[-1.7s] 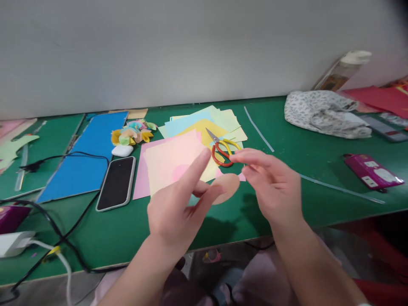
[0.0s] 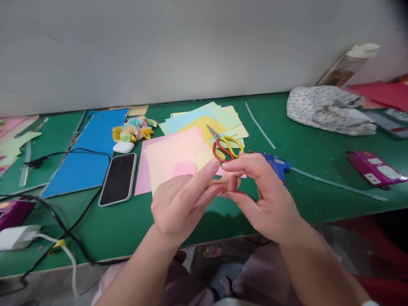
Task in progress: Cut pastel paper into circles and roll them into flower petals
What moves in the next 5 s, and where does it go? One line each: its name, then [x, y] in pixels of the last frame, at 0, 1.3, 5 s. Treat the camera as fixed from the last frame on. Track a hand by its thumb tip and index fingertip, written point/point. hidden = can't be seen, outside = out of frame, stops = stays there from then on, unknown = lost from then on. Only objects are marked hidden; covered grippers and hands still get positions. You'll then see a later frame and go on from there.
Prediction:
left hand: [219, 183]/[218, 158] [217, 206]/[227, 192] unknown
right hand: [229, 187]/[221, 172] [232, 189]/[222, 195] [239, 200]/[234, 206]

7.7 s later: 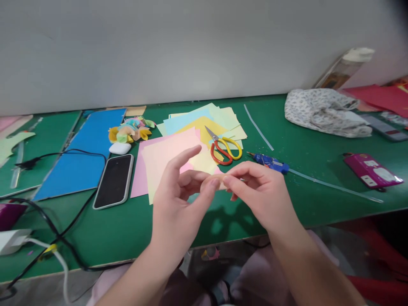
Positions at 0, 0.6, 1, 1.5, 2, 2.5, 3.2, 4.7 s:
peach paper circle: [220, 180] [212, 182] [209, 176] [214, 179] [213, 178] [214, 176] [217, 172] [221, 170]
left hand: [220, 178]/[201, 149] [216, 181]/[200, 149] [218, 175]/[195, 143] [222, 181]/[205, 143] [220, 183]/[206, 143] [219, 180]/[205, 143] [215, 175]/[199, 146] [196, 169]/[183, 146]
right hand: [221, 178]/[224, 183] [219, 181]/[222, 186] [218, 177]/[222, 183] [221, 180]/[221, 183] [218, 180]/[217, 183] [220, 177]/[219, 182] [220, 175]/[222, 176] [222, 171]/[225, 172]

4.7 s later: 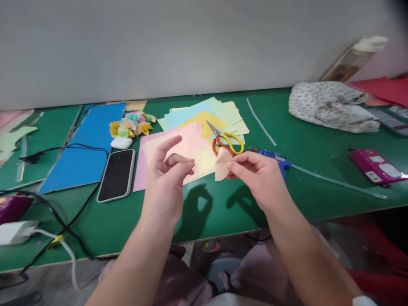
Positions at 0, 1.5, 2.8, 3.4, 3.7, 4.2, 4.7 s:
peach paper circle: [222, 164] [214, 170] [215, 168] [221, 170] [222, 170] [219, 170] [215, 169]
left hand: [198, 162]/[184, 140] [216, 170]/[203, 141] [216, 169]/[204, 144] [224, 172]/[210, 145] [220, 173]/[210, 145] [221, 173]/[209, 146] [217, 168]/[208, 147]
right hand: [224, 165]/[227, 167] [218, 171]/[220, 174] [242, 153]/[246, 153] [222, 173]/[232, 158] [229, 168]/[239, 151] [226, 172]/[233, 149] [230, 167]/[219, 166]

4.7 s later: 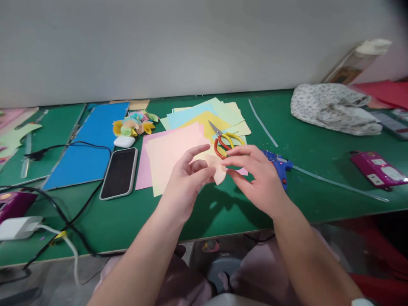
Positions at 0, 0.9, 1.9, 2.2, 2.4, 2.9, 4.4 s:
peach paper circle: [217, 169] [227, 163] [235, 178] [235, 181] [236, 183] [236, 187] [231, 179]
left hand: [219, 167]/[211, 147] [226, 170]/[223, 157] [225, 183]/[234, 169] [226, 186]/[234, 173] [226, 189]/[234, 175] [225, 194]/[237, 179] [228, 181]/[234, 177]
right hand: [232, 167]/[222, 166] [222, 172]/[222, 171] [238, 176]/[241, 183] [240, 179]/[240, 187] [240, 180]/[239, 188] [240, 188]/[241, 186] [232, 181]/[235, 181]

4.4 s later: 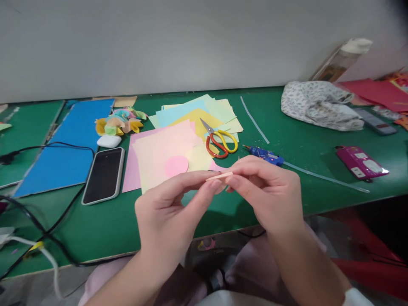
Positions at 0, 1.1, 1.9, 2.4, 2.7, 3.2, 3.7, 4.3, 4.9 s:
left hand: [217, 180]/[222, 176] [214, 183]/[219, 174] [207, 182]/[213, 176] [203, 182]/[211, 179] [202, 181]/[212, 176] [215, 183]/[218, 176] [214, 185]/[222, 179] [209, 182]/[216, 176] [215, 182]/[221, 178]
right hand: [221, 180]/[223, 181] [224, 179]/[223, 184] [229, 174]/[227, 177] [229, 175]/[226, 180] [229, 176]/[227, 181] [227, 176]/[224, 182] [225, 180]/[225, 183] [230, 175]/[226, 184] [229, 176]/[227, 181]

